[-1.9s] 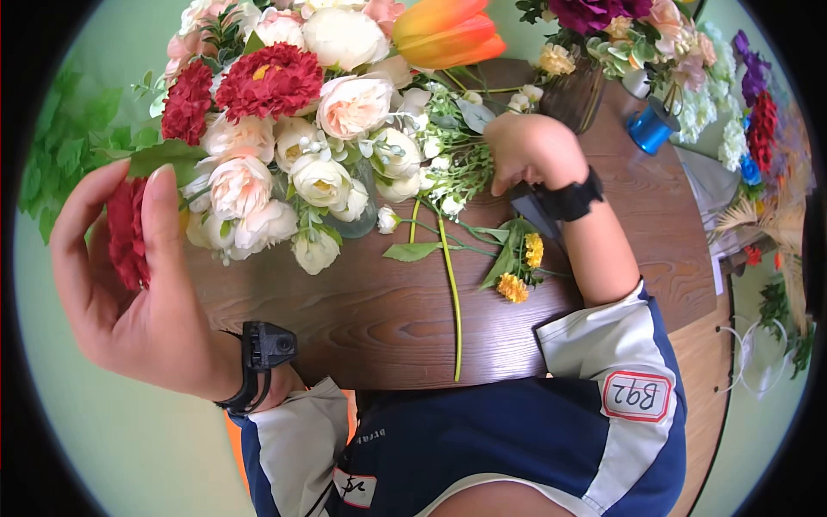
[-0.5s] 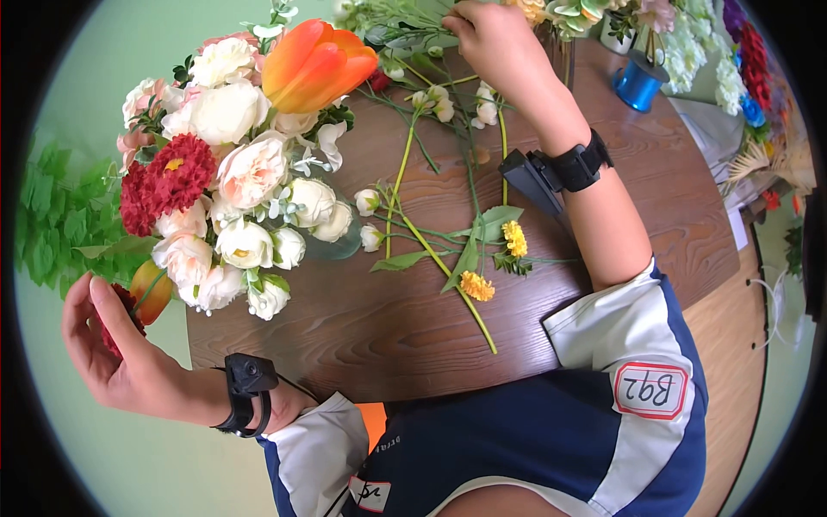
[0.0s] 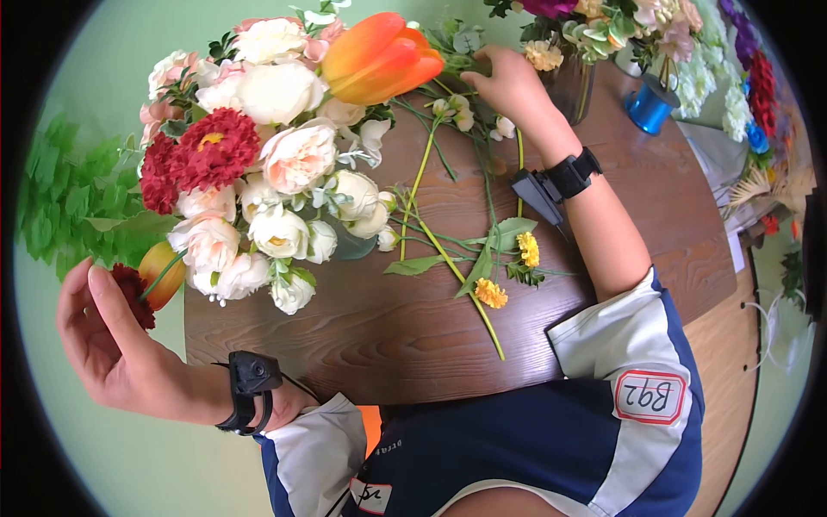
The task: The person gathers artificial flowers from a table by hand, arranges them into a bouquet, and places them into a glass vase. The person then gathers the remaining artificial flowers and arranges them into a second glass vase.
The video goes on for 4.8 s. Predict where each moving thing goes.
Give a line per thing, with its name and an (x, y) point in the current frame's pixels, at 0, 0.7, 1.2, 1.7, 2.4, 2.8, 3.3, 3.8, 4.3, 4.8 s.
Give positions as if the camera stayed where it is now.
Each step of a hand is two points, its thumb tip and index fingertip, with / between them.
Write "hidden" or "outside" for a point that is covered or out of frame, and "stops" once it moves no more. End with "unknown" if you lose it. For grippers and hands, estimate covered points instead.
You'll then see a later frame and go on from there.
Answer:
red flower with dark green stem: hidden hidden hidden hidden (481, 27) outside (317, 201) (517, 147) (587, 41) (532, 31)
red flower with large leaf: (129, 297) (132, 297) (129, 299) (131, 305) (201, 255) stops
green bunch with small white buds: (455, 49) (452, 94) stops
left hand: (94, 269)/(87, 262) (93, 271)/(87, 263) (89, 274)/(86, 266) (89, 287)/(86, 278) (85, 331)/(81, 321) (291, 343)/(245, 308) (267, 291)/(211, 199) (379, 287)/(363, 291) (359, 299)/(346, 299) (342, 289)/(343, 282)
right hand: (472, 73)/(481, 60) (450, 141)/(455, 129) (419, 133)/(406, 127) (454, 55)/(440, 60) (503, 58)/(506, 52) (496, 59)/(495, 57) (384, 196)/(376, 183) (364, 274)/(343, 222) (513, 107)/(499, 88) (518, 56)/(487, 59)

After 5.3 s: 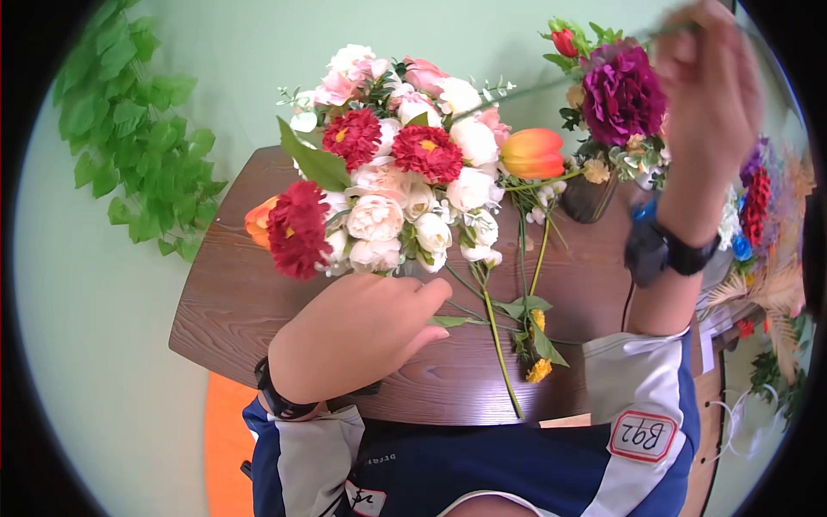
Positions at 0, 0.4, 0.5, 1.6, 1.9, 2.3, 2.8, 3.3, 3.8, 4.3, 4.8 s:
red flower with dark green stem: (627, 45) (548, 20) (536, 20) (605, 28) (585, 37) (487, 153) (498, 144) (500, 124) (479, 128) (473, 109) (461, 105)
left hand: (440, 333)/(423, 309) (430, 343)/(432, 301) (429, 343)/(431, 301) (427, 353)/(431, 307) (423, 355)/(427, 310) (434, 326)/(431, 287) (432, 315)/(429, 278) (442, 282)/(449, 223) (440, 287)/(447, 234) (425, 331)/(432, 274) (284, 320)/(229, 248)
right hand: (723, 37)/(689, 11) outside outside (458, 132)/(467, 141) (479, 106)/(477, 99) (478, 152)/(471, 135) (482, 147)/(473, 123) (499, 135)/(485, 107) (468, 129)/(455, 121) (457, 128)/(429, 108) (449, 106)/(427, 91)

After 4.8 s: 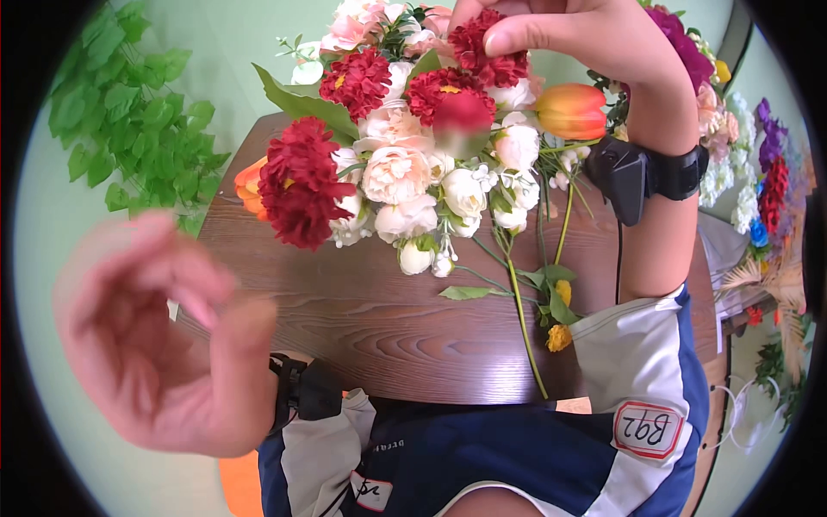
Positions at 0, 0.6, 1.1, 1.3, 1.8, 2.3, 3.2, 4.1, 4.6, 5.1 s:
red flower with dark green stem: (488, 54) (480, 72) (455, 57) stops
red flower with large leaf: (304, 182) (308, 167) (293, 168) (280, 186) (257, 182) stops
white flower with light green stem: (517, 295) (517, 295) (517, 295) (517, 295) (517, 295) (534, 291) (676, 181) (767, 179) outside outside
white flower with dark green stem and leaf: (483, 284) (483, 284) (483, 284) (483, 284) (483, 284) (486, 282) (528, 284) (523, 330) (149, 410) (118, 211)
yellow flower sprig: (554, 290) (554, 290) (554, 290) (554, 290) (538, 283) (572, 313) (570, 260) stops
left hand: (277, 327)/(192, 238) (298, 207)/(288, 139) (294, 207)/(260, 142) (288, 210)/(255, 186) (358, 272)/(304, 242) (489, 332)/(502, 314) (538, 295)/(544, 295) (509, 360)/(517, 323) (169, 467)/(182, 457) (60, 227)/(96, 180)
right hand: (484, 47)/(454, 31) (477, 66)/(453, 56) (649, 87)/(643, 74) (578, 198)/(588, 203) (535, 245)/(539, 240) (534, 291)/(558, 281) (676, 165)/(670, 178) (803, 196)/(784, 170) outside (449, 48)/(457, 45)

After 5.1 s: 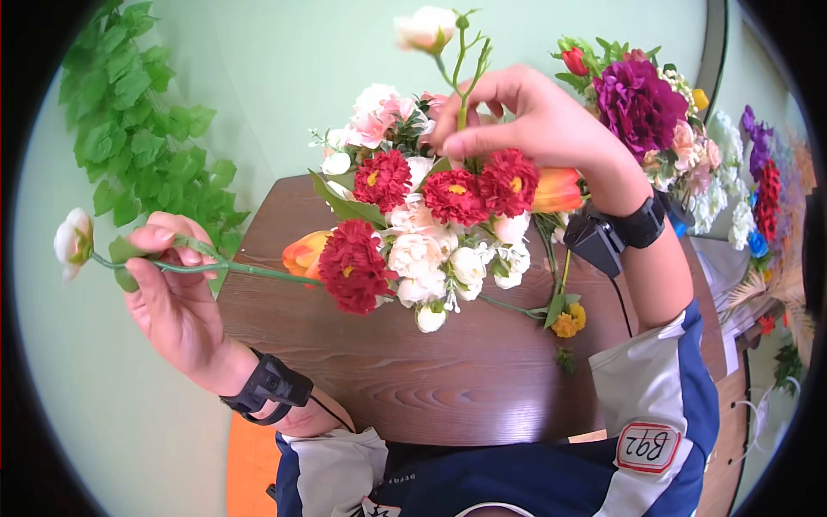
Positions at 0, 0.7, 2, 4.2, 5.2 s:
red flower with large leaf: (354, 265) (354, 265) (354, 265) (379, 238) (393, 234)
white flower with light green stem: (452, 78) (441, 123) (439, 140) stops
white flower with dark green stem and leaf: (174, 266) (182, 285) (446, 316) (527, 72) (524, 70)
left hand: (127, 273)/(165, 241) (133, 281)/(154, 226) (439, 376)/(442, 346) (348, 284)/(346, 245) (371, 278)/(363, 242)
right hand: (454, 147)/(460, 140) (465, 162)/(464, 151) (452, 387)/(463, 383) (475, 149)/(491, 151) (494, 89)/(496, 80)

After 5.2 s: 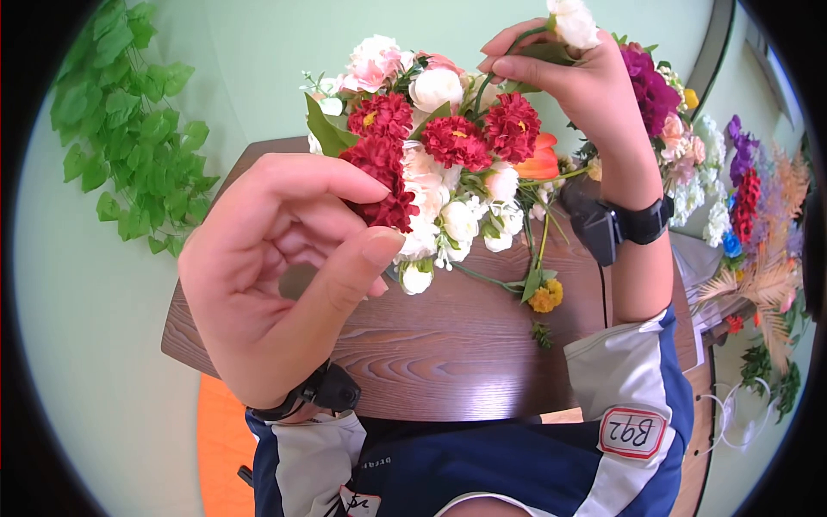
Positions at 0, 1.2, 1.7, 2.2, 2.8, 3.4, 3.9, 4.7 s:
red flower with large leaf: (382, 181) (364, 181) (364, 182) (381, 180) (371, 180) (383, 184) (375, 182) (317, 205)
white flower with light green stem: (437, 89) (437, 89) (437, 89) (437, 89) (437, 89) (437, 89) (437, 89) (426, 72)
white flower with dark green stem and leaf: (530, 36) (501, 37) (564, 31) (551, 60) (635, 21) (530, 43) (523, 68) (526, 51)
left hand: (368, 214)/(359, 175) (347, 207)/(330, 166) (359, 212)/(332, 168) (366, 217)/(355, 168) (346, 225)/(343, 172) (363, 227)/(356, 179) (354, 221)/(347, 171) (425, 101)/(436, 83)
right hand: (503, 45)/(505, 38) (476, 49)/(476, 41) (563, 23)/(570, 14) (515, 67)/(515, 61) (662, 14)/(664, 6) (496, 54)/(494, 42) (485, 75)/(480, 74) (505, 71)/(499, 49)

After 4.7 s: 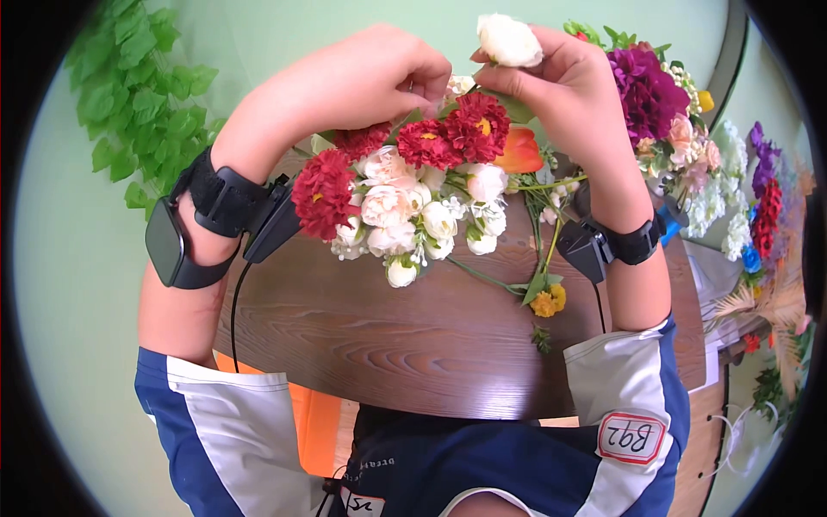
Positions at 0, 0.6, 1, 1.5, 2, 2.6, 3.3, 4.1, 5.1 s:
white flower with light green stem: (371, 87) (375, 77) (383, 78) (375, 60) (390, 52) (373, 53) (365, 56) (370, 76) (369, 89)
white flower with dark green stem and leaf: (504, 54) (441, 55) (477, 78) (463, 46) (497, 47) (467, 44) (485, 39) (434, 51) (410, 58)
left hand: (415, 106)/(424, 89) (386, 66)/(372, 73) (369, 78)/(361, 81) (336, 33)/(330, 40) (353, 12)/(346, 22) (354, 33)/(348, 38) (348, 37)/(345, 39) (368, 69)/(364, 69) (366, 77)/(370, 72)
right hand: (485, 75)/(478, 55) (445, 79)/(434, 53) (470, 100)/(451, 81) outside outside outside/(428, 3) (437, 83)/(442, 66) (413, 60)/(413, 61) (404, 63)/(409, 54)

